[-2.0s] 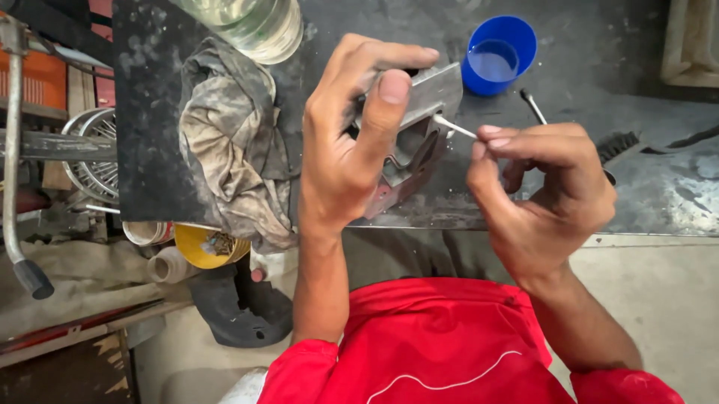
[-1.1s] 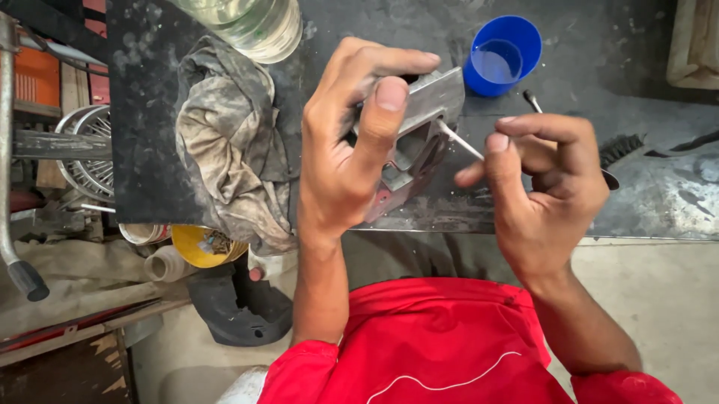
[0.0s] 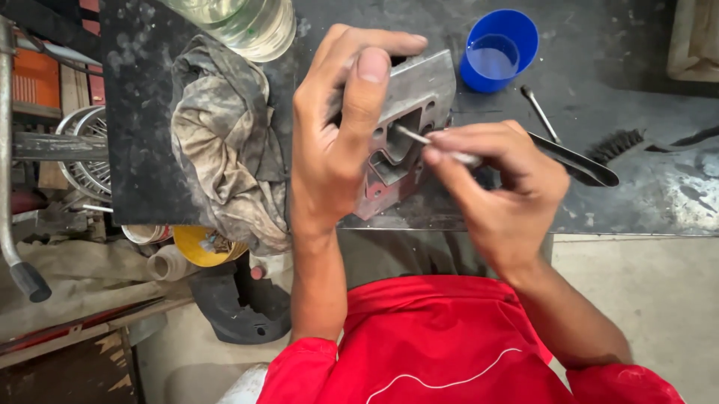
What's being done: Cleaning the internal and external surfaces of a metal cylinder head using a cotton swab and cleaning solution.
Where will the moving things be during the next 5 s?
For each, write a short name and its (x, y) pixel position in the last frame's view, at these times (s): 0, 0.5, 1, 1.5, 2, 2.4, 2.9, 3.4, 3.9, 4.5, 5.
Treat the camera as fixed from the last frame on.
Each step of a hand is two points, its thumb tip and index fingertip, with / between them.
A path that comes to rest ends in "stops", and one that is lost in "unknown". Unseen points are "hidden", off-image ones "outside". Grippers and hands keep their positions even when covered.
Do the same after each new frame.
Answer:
finned metal cylinder head: (395, 128) (395, 128) (400, 130) (394, 126) (386, 122) (384, 122) (390, 122) (394, 119) (423, 129) stops
white cotton swab: (436, 145) (412, 166) (424, 148) (414, 144) (410, 148) (407, 152) (442, 144) (473, 164) (449, 172) (430, 181) (434, 175)
left hand: (373, 60)/(419, 55) (365, 61)/(414, 56) (377, 62)/(421, 55) (354, 52)/(409, 50) (346, 50)/(404, 50) (341, 50)/(402, 50) (349, 55)/(406, 51) (357, 44)/(410, 46) (422, 61)/(445, 53) (421, 65)/(443, 53) (418, 68)/(441, 56)
right hand: (425, 146)/(438, 142) (400, 165)/(406, 155) (415, 137)/(426, 131) (407, 140)/(415, 137) (399, 148)/(409, 138) (399, 153)/(406, 141) (430, 130)/(463, 151) (462, 171)/(478, 172) (429, 171)/(443, 165) (427, 171)/(440, 184) (423, 169)/(435, 171)

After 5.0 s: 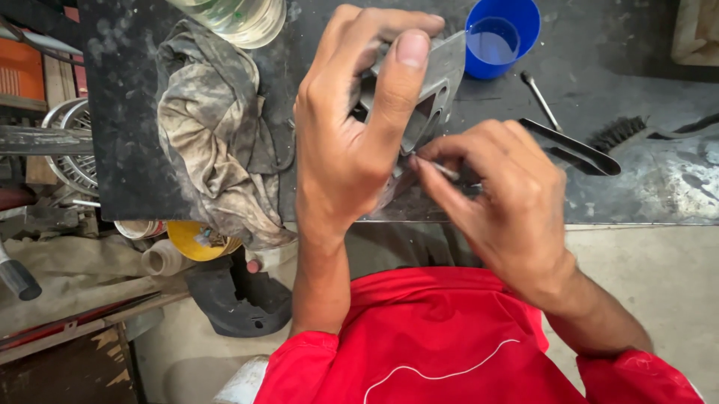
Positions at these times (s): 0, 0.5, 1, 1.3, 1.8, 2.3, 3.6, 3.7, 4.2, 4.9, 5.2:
finned metal cylinder head: (413, 112) (412, 111) (396, 109) (395, 106) (399, 107) (419, 109) (420, 112) (417, 111) (402, 107) stops
white cotton swab: (429, 164) (433, 161) (411, 162) (416, 173) (421, 194) (410, 200) (432, 166) (430, 165) (428, 165) (449, 130) (457, 115)
left hand: (411, 46)/(435, 35) (403, 47)/(431, 36) (373, 21)/(418, 28) (379, 16)/(425, 23) (390, 14)/(432, 21) (429, 32)/(447, 26) (414, 33)/(446, 34) (410, 34)/(442, 34) (384, 25)/(428, 28) (392, 32)/(431, 31) (396, 32)/(435, 34)
right hand: (417, 158)/(430, 160) (422, 145)/(433, 154) (421, 181)/(417, 161) (420, 186)/(437, 177) (429, 208)/(457, 215) (413, 215)/(441, 225) (442, 180)/(479, 201) (438, 178)/(475, 199) (440, 175)/(466, 196) (461, 126)/(491, 151) (477, 107)/(503, 140)

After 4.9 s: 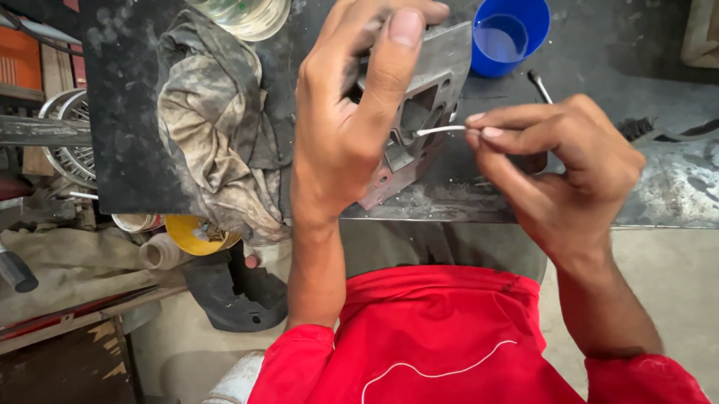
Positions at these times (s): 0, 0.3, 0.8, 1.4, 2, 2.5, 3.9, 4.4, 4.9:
finned metal cylinder head: (411, 108) (411, 108) (413, 108) (416, 110) (411, 110) (412, 104) (419, 112) (417, 111) (427, 108)
white cotton swab: (454, 128) (462, 113) (424, 163) (463, 106) (452, 109) (421, 158) (443, 108) (456, 110) (447, 111)
left hand: (401, 26)/(439, 26) (405, 27)/(443, 30) (408, 26)/(446, 27) (413, 30)/(448, 29) (404, 28)/(441, 29) (402, 24)/(441, 27) (421, 35)/(450, 33) (417, 31)/(449, 32) (424, 31)/(449, 24)
right hand: (466, 124)/(496, 151) (483, 106)/(508, 139) (432, 185)/(455, 200) (469, 118)/(493, 143) (460, 116)/(480, 147) (433, 168)/(454, 176) (449, 122)/(479, 133) (459, 119)/(482, 145) (441, 133)/(461, 156)

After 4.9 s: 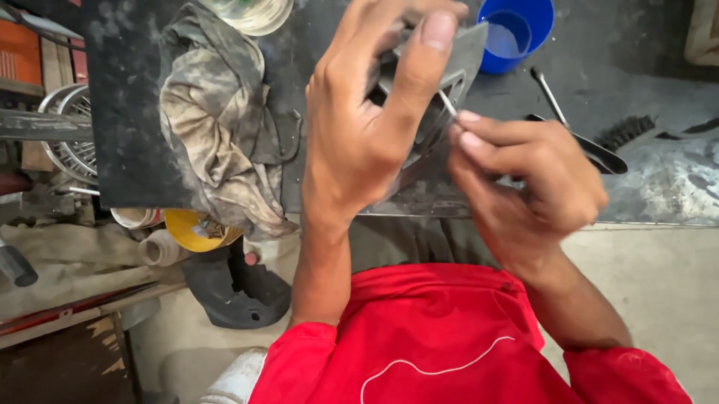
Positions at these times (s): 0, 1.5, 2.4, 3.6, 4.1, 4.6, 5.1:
finned metal cylinder head: (433, 105) (420, 100) (410, 105) (345, 114) (363, 124) stops
white cotton swab: (452, 110) (429, 119) (410, 146) (352, 121) (363, 127) (368, 129) (381, 115)
left hand: (432, 29)/(456, 23) (416, 18)/(449, 19) (400, 29)/(443, 27) (262, 47)/(326, 33) (276, 54)/(343, 40) (280, 54)/(348, 44) (283, 61)/(353, 45)
right hand: (444, 131)/(465, 155) (427, 146)/(451, 162) (417, 166)/(433, 175) (358, 139)/(372, 143) (364, 141)/(377, 153) (376, 142)/(387, 152) (386, 122)/(399, 146)

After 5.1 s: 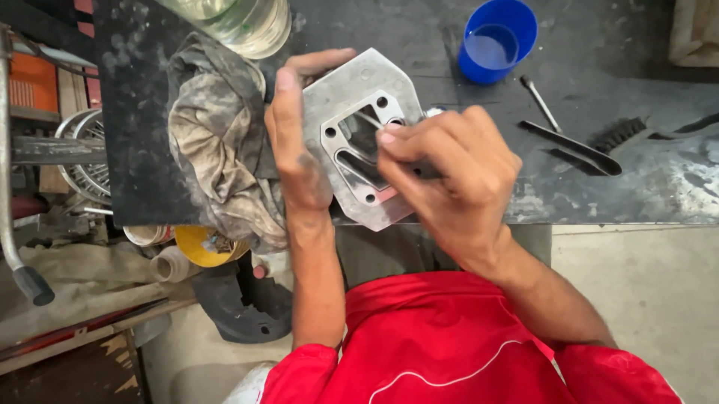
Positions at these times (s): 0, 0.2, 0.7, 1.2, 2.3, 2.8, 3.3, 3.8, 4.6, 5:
finned metal cylinder head: (363, 137) (365, 136) (365, 140) (377, 137) (386, 146) (395, 148) (400, 144) (391, 139) stops
white cotton swab: (377, 125) (373, 128) (385, 128) (396, 122) (403, 148) (411, 146) (423, 145) (407, 122) (401, 116) (427, 123)
left hand: (281, 78)/(347, 59) (276, 86)/(349, 59) (246, 106)/(347, 48) (272, 132)/(348, 55) (272, 168)/(353, 84) (285, 167)/(357, 81) (307, 143)/(362, 71) (315, 108)/(348, 64) (313, 106)/(350, 63) (307, 107)/(342, 66)
right hand: (382, 131)/(395, 153) (380, 138)/(390, 160) (399, 129)/(395, 149) (404, 130)/(407, 139) (412, 151)/(427, 154) (421, 164)/(432, 169) (439, 153)/(450, 165) (414, 124)/(431, 137) (410, 113)/(419, 108) (436, 128)/(438, 119)

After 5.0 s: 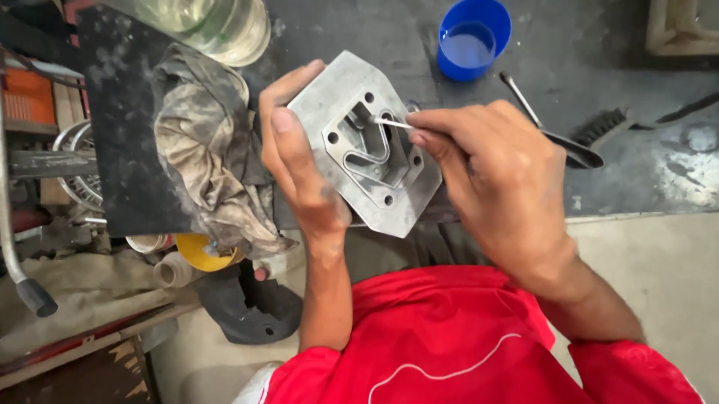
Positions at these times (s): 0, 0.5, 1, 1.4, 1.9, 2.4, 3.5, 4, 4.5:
finned metal cylinder head: (364, 144) (369, 146) (374, 149) (383, 153) (360, 142) (363, 136) (354, 137) (364, 176) (321, 159)
white cotton swab: (404, 126) (397, 128) (394, 122) (398, 102) (456, 126) (468, 142) (474, 129) (452, 145) (387, 221)
left hand: (280, 117)/(318, 73) (300, 128)/(327, 76) (310, 130)/(334, 77) (316, 128)/(338, 75) (282, 108)/(309, 79) (270, 92)/(310, 77) (257, 156)/(251, 106) (332, 148)/(327, 124) (265, 179)/(288, 172)
right hand: (414, 130)/(415, 121) (399, 116)/(405, 129) (385, 112)/(415, 128) (398, 88)/(427, 105) (455, 110)/(475, 130) (478, 121)/(492, 157) (483, 121)/(486, 125) (459, 147)/(471, 150) (387, 230)/(415, 244)

